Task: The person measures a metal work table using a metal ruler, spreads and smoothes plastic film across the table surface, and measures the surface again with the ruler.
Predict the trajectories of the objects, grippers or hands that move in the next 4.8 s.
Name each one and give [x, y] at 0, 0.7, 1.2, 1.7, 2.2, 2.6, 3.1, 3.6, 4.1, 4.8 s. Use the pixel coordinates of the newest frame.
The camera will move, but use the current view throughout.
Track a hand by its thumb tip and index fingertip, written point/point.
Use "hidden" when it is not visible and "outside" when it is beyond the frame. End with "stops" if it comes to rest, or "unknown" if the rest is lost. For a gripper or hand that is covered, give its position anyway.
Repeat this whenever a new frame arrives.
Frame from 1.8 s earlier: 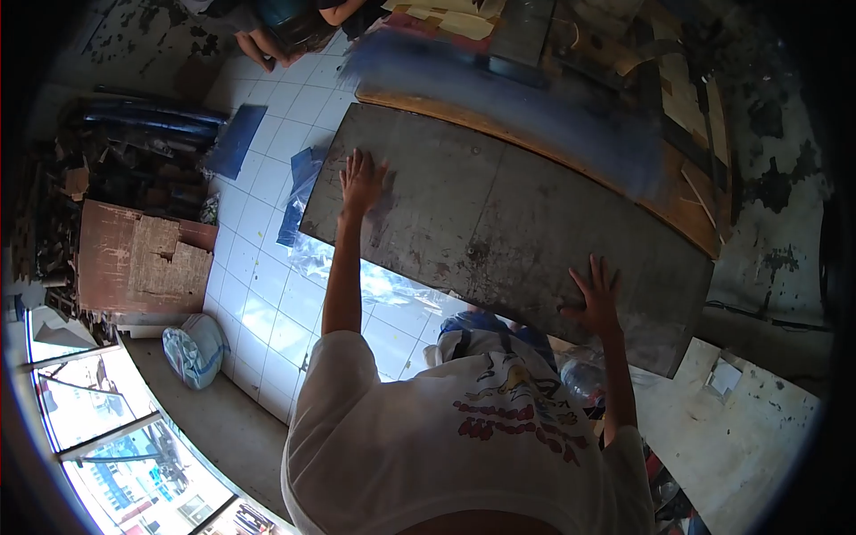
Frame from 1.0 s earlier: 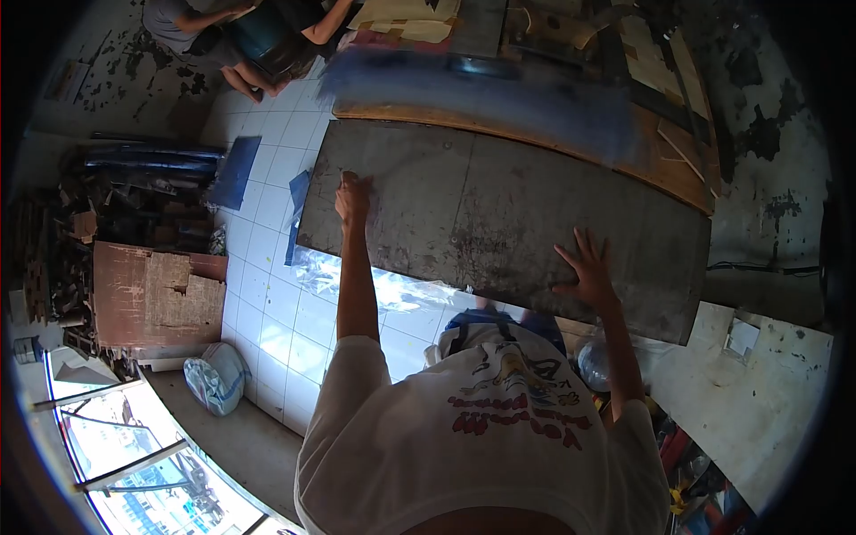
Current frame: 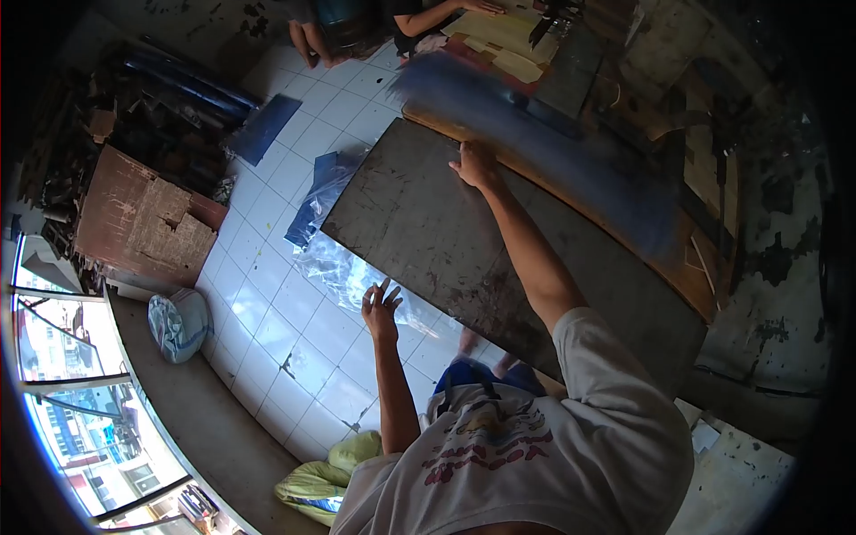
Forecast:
clear plastic film sheet: [435, 247] [423, 246] [422, 246] [483, 280] [558, 323] [565, 320] [568, 338] [562, 340] [563, 345] [563, 338]
left hand: [374, 286]/[377, 286] [367, 291]/[376, 287] [365, 278]/[373, 276] [370, 274]/[378, 276] [364, 268]/[377, 275] [365, 265]/[375, 270] [360, 259]/[370, 268] stops
right hand: [450, 164]/[466, 149] [449, 156]/[463, 151] [456, 149]/[470, 149] [527, 257]/[539, 234] [660, 355]/[678, 353] [649, 365]/[665, 359] [636, 432]/[630, 429] [628, 434]/[626, 430] [631, 431]/[634, 432] [631, 447]/[636, 434]

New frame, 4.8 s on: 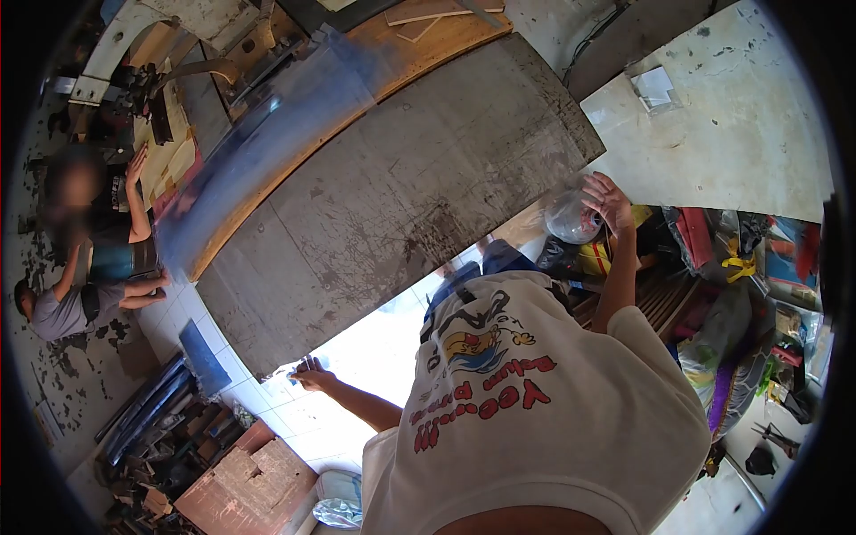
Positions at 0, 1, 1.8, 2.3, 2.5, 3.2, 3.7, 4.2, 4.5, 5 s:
clear plastic film sheet: [408, 234] [399, 216] [397, 202] [410, 207] [395, 208] [397, 195] [405, 199] [370, 227] [362, 228] [380, 220]
left hand: [286, 374]/[300, 363] [284, 370]/[297, 364] [283, 375]/[294, 364] [289, 367]/[288, 365] [295, 365]/[282, 366] [282, 366]/[288, 362] [301, 357]/[305, 366] [287, 301]/[267, 309] [278, 290]/[258, 294] [281, 278]/[259, 284]
right hand: [603, 187]/[593, 173] [564, 141]/[574, 144] [498, 53]/[509, 48] [588, 162]/[600, 160] [574, 151]/[579, 167] [540, 96]/[549, 105] [565, 85]/[574, 88] [541, 89]/[552, 71] [540, 91]/[556, 72] [534, 95]/[553, 75]

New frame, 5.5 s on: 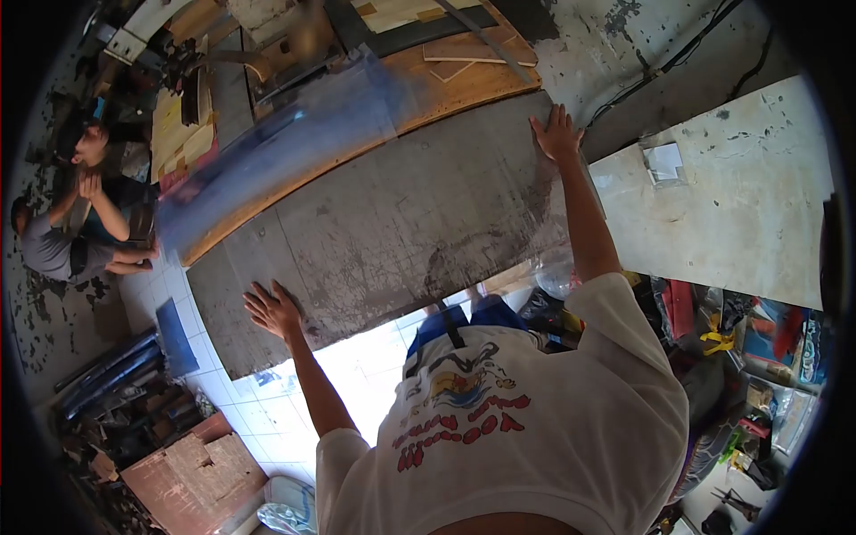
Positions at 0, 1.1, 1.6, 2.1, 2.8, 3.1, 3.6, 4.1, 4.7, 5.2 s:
clear plastic film sheet: [401, 234] [403, 226] [398, 224] [415, 231] [401, 239] [378, 255] [370, 261] [365, 261] [352, 271] [389, 257]
right hand: [531, 119]/[558, 106] [554, 114]/[556, 122] [547, 108]/[558, 99] [580, 191]/[599, 178] [598, 197]/[602, 196] [481, 187]/[482, 165] [470, 189]/[470, 164] [471, 189]/[470, 164] [490, 189]/[493, 165] [576, 188]/[594, 180]

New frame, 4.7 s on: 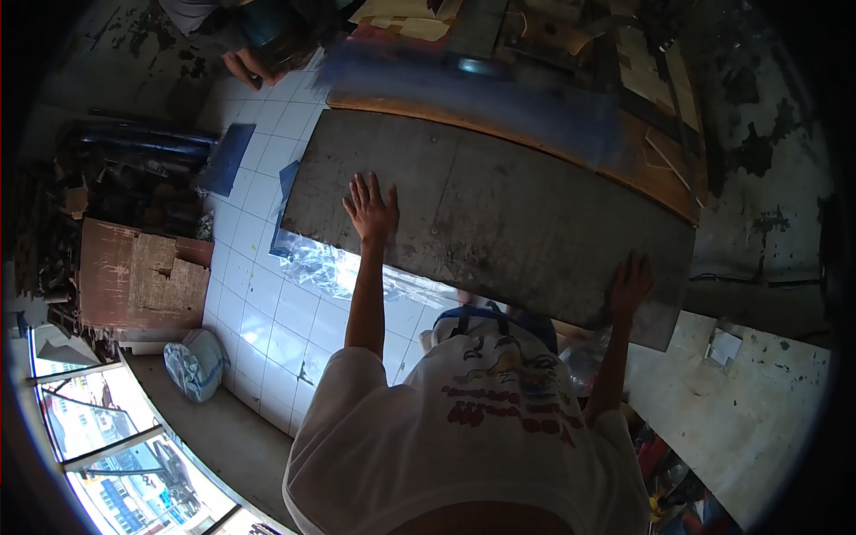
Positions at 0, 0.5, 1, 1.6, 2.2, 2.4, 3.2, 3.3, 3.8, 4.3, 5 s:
long metal ruler: [679, 123] [679, 123] [679, 123] [679, 123] [679, 123] [679, 123] [679, 123] [679, 123] [685, 120] [707, 176] [476, 241]
clear plastic film sheet: [488, 234] [521, 249] [513, 254] [488, 255] [511, 257] [518, 257] [512, 245] [511, 240] [506, 239] [503, 245] [454, 258]
left hand: [394, 189]/[370, 174] [362, 215]/[331, 207] [349, 258]/[355, 262] [349, 257]/[351, 260] [345, 259]/[350, 256] [346, 258]/[351, 257] [403, 209]/[378, 195] [397, 209]/[372, 195] [389, 205]/[364, 193] [388, 204]/[364, 192] [352, 212]/[349, 199]
right hand: [623, 265]/[637, 251] [665, 314]/[678, 319] [666, 345]/[656, 355] [666, 347]/[662, 350] [660, 356]/[657, 354] [658, 363]/[656, 361] [686, 197]/[700, 195] [679, 191]/[695, 190] [682, 183]/[690, 187] [672, 260]/[676, 264] [570, 294]/[583, 283]

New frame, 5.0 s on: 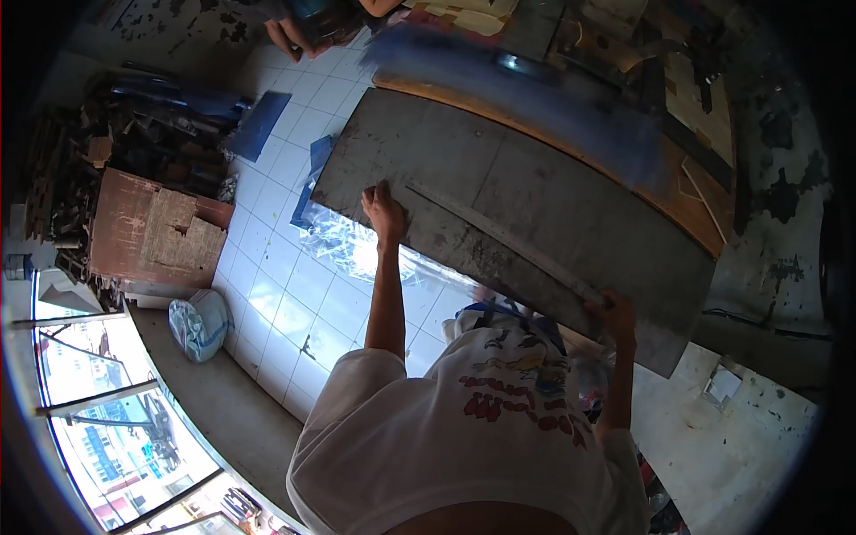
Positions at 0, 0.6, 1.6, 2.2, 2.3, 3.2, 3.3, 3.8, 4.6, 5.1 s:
long metal ruler: [508, 241] [496, 222] [502, 243] [491, 235] [490, 232] [484, 226] [483, 226] [492, 227] [552, 243] [551, 246]
clear plastic film sheet: [481, 254] [478, 252] [470, 268] [477, 259] [476, 258] [494, 262] stops
left hand: [387, 193]/[385, 181] [415, 188]/[395, 183] [517, 232]/[501, 224] [430, 215]/[409, 189] [420, 209]/[394, 187] [421, 194]/[388, 186] stops
right hand: [590, 306]/[603, 298] [588, 276]/[600, 263] [558, 265]/[566, 243] [546, 259]/[553, 241] [547, 258]/[553, 239] [548, 255]/[551, 238] [549, 255]/[551, 238] [564, 261]/[572, 246] [624, 289]/[645, 282] [624, 290]/[643, 285]

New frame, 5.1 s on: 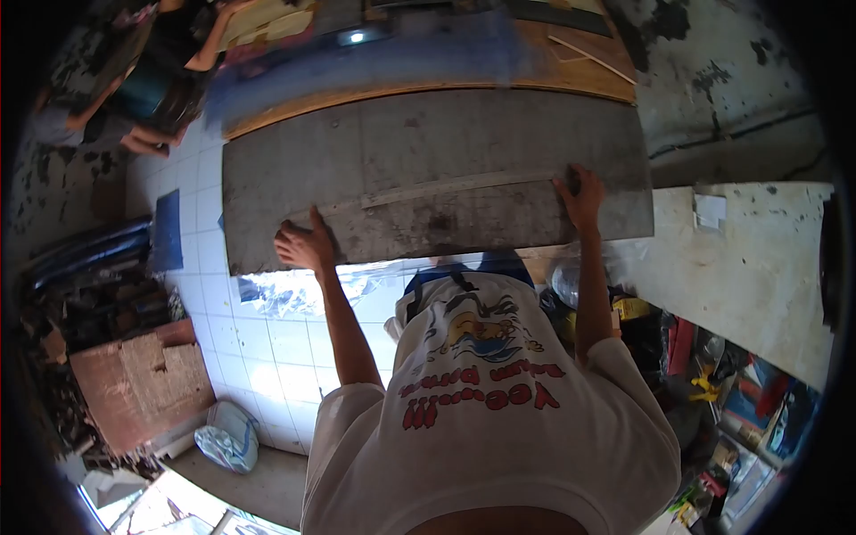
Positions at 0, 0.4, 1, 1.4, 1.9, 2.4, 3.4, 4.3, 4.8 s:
long metal ruler: [448, 186] [404, 196] [408, 194] [422, 193] [433, 190] [435, 189] [447, 187] [452, 188] [455, 188]
right hand: [557, 181]/[574, 166] [555, 183]/[574, 166] [559, 185]/[577, 167] [555, 188]/[578, 170] [551, 188]/[575, 172] [552, 187]/[576, 172] [573, 168]/[577, 167] stops

